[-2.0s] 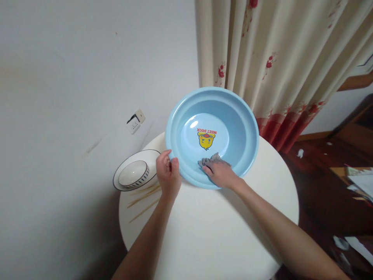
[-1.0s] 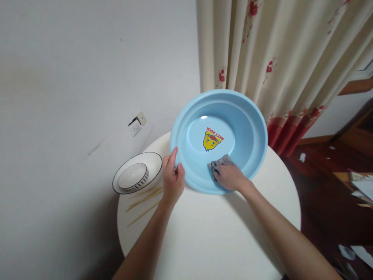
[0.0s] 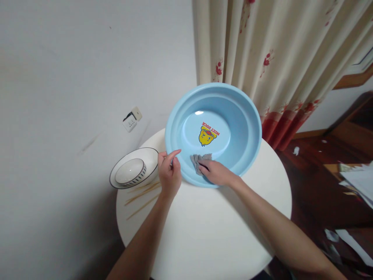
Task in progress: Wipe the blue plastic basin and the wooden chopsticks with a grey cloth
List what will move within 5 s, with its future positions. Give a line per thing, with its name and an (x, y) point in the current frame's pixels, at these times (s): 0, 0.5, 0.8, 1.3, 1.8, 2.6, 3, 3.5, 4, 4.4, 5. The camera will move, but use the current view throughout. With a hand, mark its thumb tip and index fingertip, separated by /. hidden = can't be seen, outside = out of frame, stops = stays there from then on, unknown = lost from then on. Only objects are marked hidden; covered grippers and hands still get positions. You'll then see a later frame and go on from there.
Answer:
grey cloth: (200, 162) (219, 155) (199, 163) (206, 162) (200, 163) (213, 160) (194, 164) (195, 164) (202, 167) (196, 164) (200, 159)
left hand: (175, 157)/(179, 151) (173, 157)/(178, 150) (173, 157)/(178, 150) (171, 157)/(176, 149) (183, 160)/(169, 142) (178, 156)/(179, 149) (175, 155)/(176, 149) (176, 155)/(176, 151) (175, 154)/(175, 149) (173, 153)/(175, 149) (183, 156)/(186, 161)
right hand: (198, 167)/(196, 168) (216, 159)/(217, 161) (199, 168)/(193, 165) (206, 165)/(205, 166) (199, 166)/(196, 167) (212, 166)/(210, 166) (196, 173)/(190, 162) (193, 173)/(190, 163) (203, 177)/(199, 168) (196, 169)/(191, 164) (200, 163)/(196, 162)

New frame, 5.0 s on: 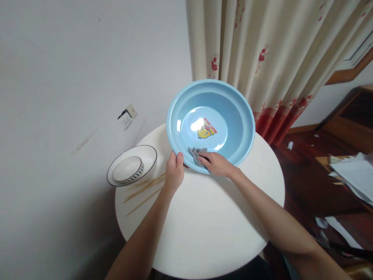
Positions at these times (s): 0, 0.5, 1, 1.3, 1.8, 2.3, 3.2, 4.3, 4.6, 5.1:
grey cloth: (198, 156) (205, 157) (197, 159) (206, 157) (200, 157) (201, 159) (204, 158) (204, 158) (193, 162) (210, 158)
left hand: (182, 152)/(185, 157) (177, 152)/(178, 159) (173, 151)/(175, 159) (171, 150)/(168, 147) (180, 155)/(165, 141) (175, 154)/(158, 142) (174, 154)/(158, 141) stops
right hand: (198, 159)/(194, 158) (203, 161)/(203, 163) (196, 165)/(193, 159) (203, 161)/(203, 161) (196, 160)/(196, 161) (198, 164)/(199, 166) (201, 162)/(204, 167) (205, 162)/(208, 169) (197, 164)/(199, 173) (210, 159)/(213, 162)

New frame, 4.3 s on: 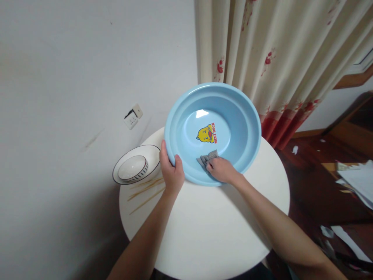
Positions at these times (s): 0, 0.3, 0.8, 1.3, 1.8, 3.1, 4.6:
grey cloth: (207, 160) (196, 163) (213, 160) (201, 163) (220, 157) (209, 161) (198, 162)
left hand: (177, 156)/(163, 141) (177, 155)/(162, 141) (177, 153)/(162, 139) (177, 154)/(163, 139) (178, 155)/(165, 140) (186, 160)/(163, 141) (183, 156)/(168, 142)
right hand: (207, 164)/(210, 171) (200, 165)/(201, 174) (213, 161)/(216, 164) (203, 163)/(205, 171) (215, 158)/(219, 163) (209, 162)/(211, 168) (200, 164)/(196, 165)

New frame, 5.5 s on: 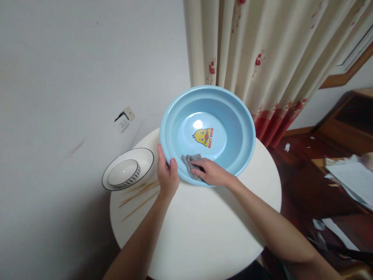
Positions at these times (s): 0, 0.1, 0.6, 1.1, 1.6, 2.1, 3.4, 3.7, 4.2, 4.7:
grey cloth: (192, 164) (198, 165) (198, 165) (202, 164) (194, 165) (212, 161) (193, 165) (208, 161) (195, 165) (209, 161)
right hand: (192, 171)/(189, 167) (197, 169)/(198, 171) (196, 168)/(197, 172) (202, 166)/(204, 171) (194, 167)/(189, 167) (211, 160)/(213, 167) (193, 168)/(188, 167) (208, 162)/(210, 167) (197, 166)/(193, 169) (206, 163)/(210, 166)

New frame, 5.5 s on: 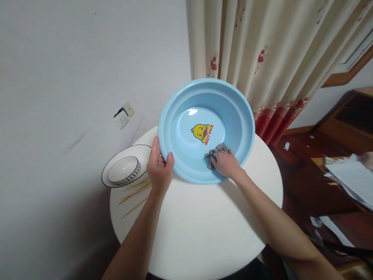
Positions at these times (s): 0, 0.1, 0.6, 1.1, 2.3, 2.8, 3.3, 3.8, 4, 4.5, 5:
grey cloth: (214, 156) (209, 157) (203, 159) (197, 161) (200, 160) (197, 160) (194, 163) (204, 160) (202, 159) (197, 162) (195, 163)
left hand: (172, 153)/(156, 138) (171, 152)/(157, 140) (170, 152)/(163, 144) (170, 152)/(163, 144) (177, 158)/(164, 142) (187, 164)/(166, 141) (179, 159)/(159, 140) (174, 156)/(153, 139) (172, 154)/(157, 140) (175, 160)/(155, 140) (175, 159)/(153, 140)
right hand: (210, 160)/(212, 162) (207, 161)/(208, 163) (200, 163)/(200, 166) (196, 166)/(193, 163) (199, 163)/(199, 167) (197, 162)/(197, 166) (195, 167)/(191, 167) (202, 163)/(205, 166) (200, 163)/(202, 167) (197, 166)/(194, 162) (195, 169)/(191, 166)

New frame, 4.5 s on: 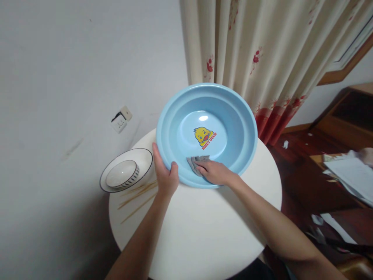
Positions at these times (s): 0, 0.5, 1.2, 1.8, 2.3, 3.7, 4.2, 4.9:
grey cloth: (197, 164) (195, 165) (208, 160) (192, 165) (194, 164) (203, 162) (193, 165) (195, 164)
left hand: (175, 163)/(154, 143) (174, 162)/(152, 144) (173, 164)/(162, 145) stops
right hand: (197, 168)/(194, 165) (195, 171)/(191, 169) (203, 165)/(206, 168) (194, 170)/(189, 168) (195, 169)/(192, 171) (202, 167)/(203, 171) (194, 170)/(189, 166) (196, 170)/(192, 170)

